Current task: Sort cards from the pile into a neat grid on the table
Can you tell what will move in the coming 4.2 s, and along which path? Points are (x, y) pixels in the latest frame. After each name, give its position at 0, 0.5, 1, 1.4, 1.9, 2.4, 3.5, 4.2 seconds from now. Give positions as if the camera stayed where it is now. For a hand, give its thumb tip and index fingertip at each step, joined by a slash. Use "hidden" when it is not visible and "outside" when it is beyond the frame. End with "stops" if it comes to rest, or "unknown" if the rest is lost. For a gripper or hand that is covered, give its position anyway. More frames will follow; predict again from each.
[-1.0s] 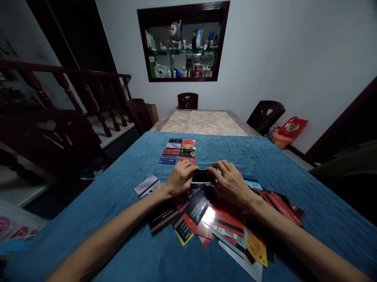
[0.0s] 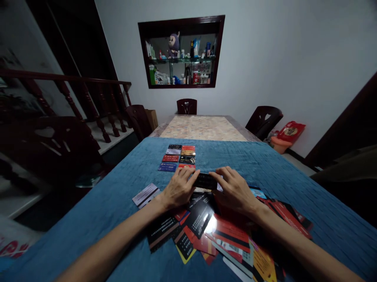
black card with white text: (206, 181) (196, 168) (183, 150) (178, 143) (176, 144) stops
left hand: (195, 185)/(201, 171) (187, 173)/(193, 161) (174, 155)/(179, 147) (171, 149)/(175, 141) (170, 147)/(172, 144) (169, 148)/(173, 146) stops
right hand: (214, 186)/(208, 175) (204, 175)/(199, 163) (188, 156)/(186, 147) (183, 149)/(181, 141) (180, 147)/(178, 141) (179, 147)/(177, 144) (178, 149)/(178, 146) (184, 151)/(183, 148)

